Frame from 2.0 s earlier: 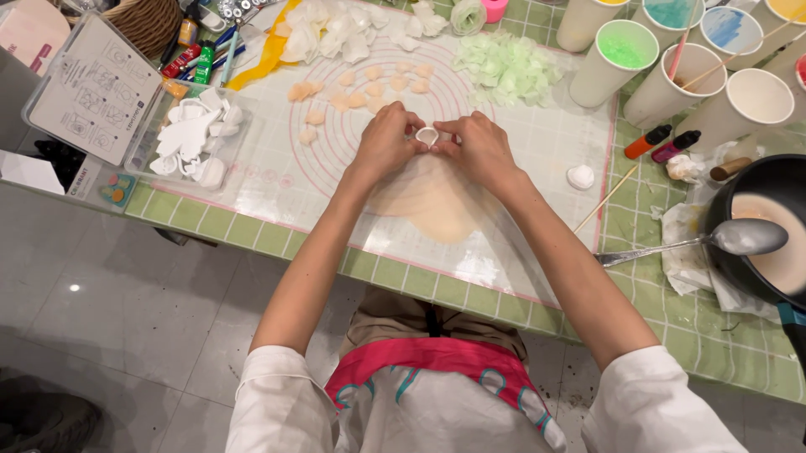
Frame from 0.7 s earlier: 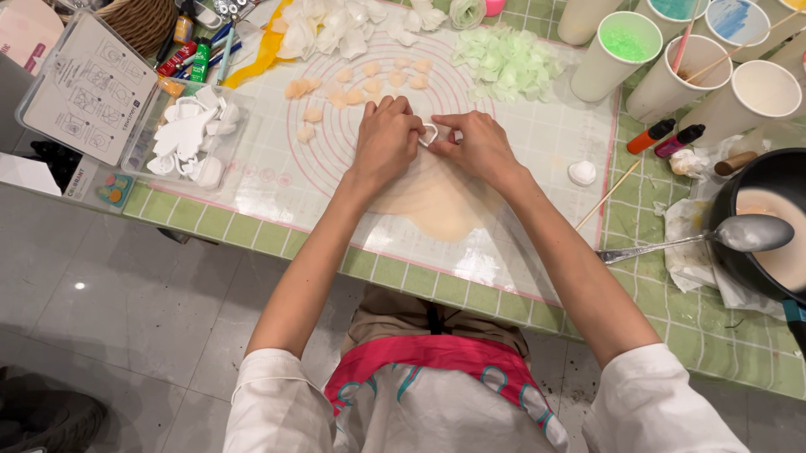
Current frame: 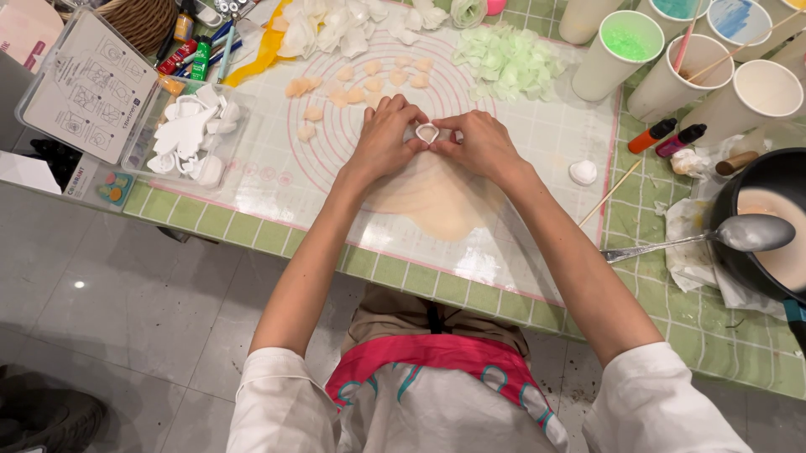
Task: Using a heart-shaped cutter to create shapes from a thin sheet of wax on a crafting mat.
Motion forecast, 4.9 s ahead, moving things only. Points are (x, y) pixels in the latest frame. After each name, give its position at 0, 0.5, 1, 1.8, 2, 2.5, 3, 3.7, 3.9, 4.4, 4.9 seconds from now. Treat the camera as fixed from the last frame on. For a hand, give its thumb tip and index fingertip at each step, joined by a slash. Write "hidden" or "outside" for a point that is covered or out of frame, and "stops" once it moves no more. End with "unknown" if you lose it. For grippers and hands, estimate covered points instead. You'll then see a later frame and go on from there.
white heart-shaped cutter: (427, 132) (427, 133) (429, 136) (429, 136) (427, 138) (427, 136) (429, 130) (425, 141) (427, 134) (428, 127) (449, 121)
white petal mold half: (458, 135) (458, 133) hidden hidden hidden hidden hidden hidden hidden (532, 140) (534, 139)
left hand: (425, 149)/(423, 126) (423, 149)/(424, 127) (424, 143)/(427, 126) (425, 148)/(407, 133) (422, 150)/(407, 134) (424, 150)/(405, 134) (429, 148)/(416, 125) (428, 151)/(412, 122) (431, 143)/(415, 118) (430, 138)/(422, 119) (427, 142)/(428, 124)
right hand: (436, 148)/(435, 124) (435, 148)/(434, 125) (432, 150)/(436, 130) (435, 151)/(438, 139) (432, 149)/(437, 141) (428, 148)/(441, 141) (432, 146)/(429, 135) (448, 147)/(429, 140) (458, 145)/(447, 116) (518, 144)/(512, 122) (517, 139)/(515, 117)

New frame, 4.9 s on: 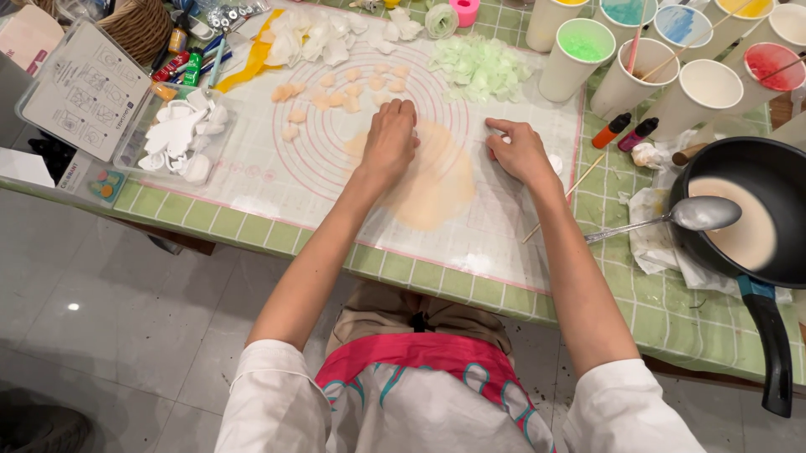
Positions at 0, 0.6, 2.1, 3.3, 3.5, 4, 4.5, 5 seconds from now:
white heart-shaped cutter: (428, 123) (454, 111) (503, 151) (509, 180) stops
white petal mold half: (555, 165) (555, 165) hidden hidden hidden hidden (559, 166) (547, 122)
white petal mold half: (506, 140) (497, 150) (547, 168) (526, 158) (522, 158) (533, 150) (609, 137) (560, 141)
thin peach wax petal: hidden hidden (512, 155) (526, 155) (523, 156) (534, 148) (609, 136) (560, 140)
left hand: (408, 142)/(409, 124) (455, 109)/(458, 104) (506, 148)/(505, 142) (520, 154)/(517, 155) (520, 153)/(512, 153) (537, 142)/(528, 132) (562, 184)/(563, 154) (558, 143)/(557, 104)
right hand: (490, 139)/(489, 120) (464, 154)/(476, 108) (521, 156)/(517, 146) (544, 145)/(527, 141) (540, 142)/(519, 142) (553, 137)/(531, 133) (638, 133)/(612, 125) (584, 137)/(565, 130)

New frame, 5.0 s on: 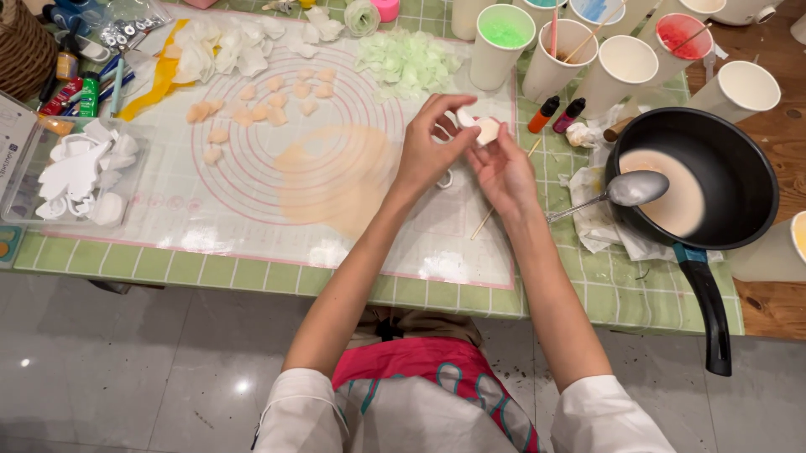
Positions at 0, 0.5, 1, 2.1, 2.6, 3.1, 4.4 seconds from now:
white petal mold half: (466, 117) (468, 125) (469, 128) (472, 136) (473, 140) (467, 138) (439, 139)
white petal mold half: (486, 131) (471, 132) (471, 136) (474, 142) (474, 145) (470, 145) (480, 133)
left hand: (478, 137)/(472, 98) (479, 139)/(458, 132) (482, 143)/(459, 135) (474, 143)/(471, 124) (469, 148)/(468, 127) (470, 145)/(469, 124) (466, 137)/(456, 130)
right hand: (508, 125)/(490, 119) (490, 128)/(465, 122) (496, 122)/(467, 117) (485, 130)/(466, 123) (495, 129)/(468, 132) (485, 130)/(464, 120) (498, 127)/(473, 128)

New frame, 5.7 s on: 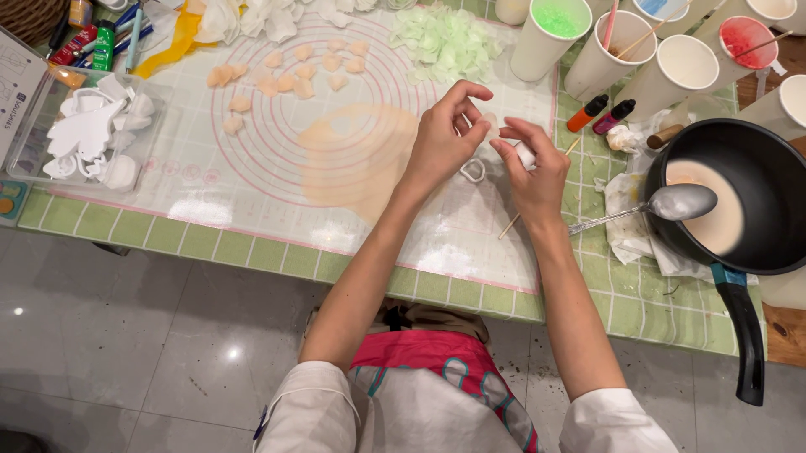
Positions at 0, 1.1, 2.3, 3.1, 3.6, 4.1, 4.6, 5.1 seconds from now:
white heart-shaped cutter: (472, 170) (472, 170) (472, 170) (480, 170) (381, 105) (387, 112) (393, 119) (396, 116)
white petal mold half: (469, 123) hidden (472, 142) stops
white petal mold half: (524, 155) (547, 155) (510, 165) (525, 159) (524, 158) (494, 135) (441, 125) (428, 129)
thin peach wax petal: (489, 122) (518, 113) (273, 104) (279, 108) stops
left hand: (488, 125)/(490, 98) (493, 131)/(485, 138) (268, 84)/(261, 84) (485, 180)/(481, 156) (392, 115)/(378, 99) (400, 111)/(381, 105) (395, 106)/(382, 94) (395, 120)/(385, 107)
right hand: (497, 139)/(510, 122) (525, 129)/(531, 122) (484, 154)/(492, 140) (505, 148)/(505, 140) (503, 147)/(503, 142) (469, 124)/(469, 118) (418, 123)/(416, 111) (417, 124)/(410, 120)

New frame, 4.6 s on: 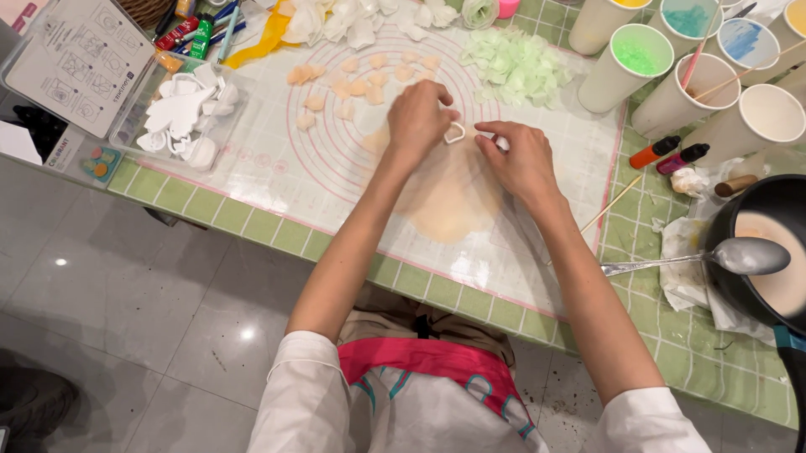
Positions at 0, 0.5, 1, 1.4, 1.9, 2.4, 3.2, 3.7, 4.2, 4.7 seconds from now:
white petal mold half: (501, 143) (487, 146) (481, 144) (484, 145) (488, 145) (492, 146) hidden hidden (508, 144) (508, 149)
left hand: (457, 120)/(446, 106) (455, 133)/(448, 119) (455, 143)/(447, 123) (456, 147)/(451, 130) (459, 135)/(452, 120) (454, 135)/(459, 119) (458, 138)/(459, 119) (449, 138)/(460, 106) (443, 139)/(448, 128) (443, 137)/(448, 132)
right hand: (479, 139)/(478, 127) (477, 140)/(470, 135) (476, 145)/(472, 146) (469, 146)/(478, 153) (469, 150)/(472, 140) (478, 149)/(474, 126) (457, 164)/(475, 133) (457, 162)/(476, 129) (472, 157)/(491, 123) (474, 157)/(488, 131)

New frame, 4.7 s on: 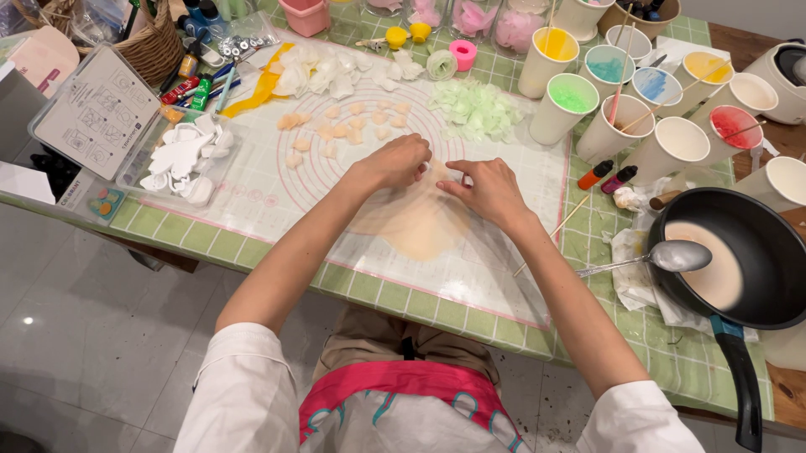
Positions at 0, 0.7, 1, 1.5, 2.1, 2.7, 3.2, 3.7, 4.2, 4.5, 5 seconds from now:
white heart-shaped cutter: (424, 165) (428, 141) (472, 160) (481, 169) (481, 177) (487, 165) (506, 223) (513, 225) stops
white petal mold half: (467, 180) (471, 182) (510, 186) (512, 192) (520, 190) (536, 188) (559, 186) (552, 186) (566, 186) stops
thin peach wax petal: hidden (427, 144) (472, 162) (483, 172) (487, 181) (499, 172) (531, 155) (521, 156) (566, 148) (571, 146) (534, 150)
left hand: (414, 174)/(417, 170) (435, 148)/(442, 139) (474, 161)/(483, 150) (478, 173)/(490, 162) (481, 179)/(485, 170) (478, 165)/(490, 156) (493, 209)/(510, 204) (510, 154)/(509, 160) (537, 267)/(536, 252) (534, 214)/(542, 219) (528, 145)/(532, 147)
right hand: (439, 187)/(450, 166) (442, 189)/(451, 160) (481, 179)/(489, 148) (485, 180)/(488, 160) (495, 182)/(490, 183) (511, 173)/(505, 178) (542, 166)/(532, 163) (532, 167)/(525, 165) (576, 161)/(566, 158) (579, 162)/(572, 157) (546, 167)/(538, 165)

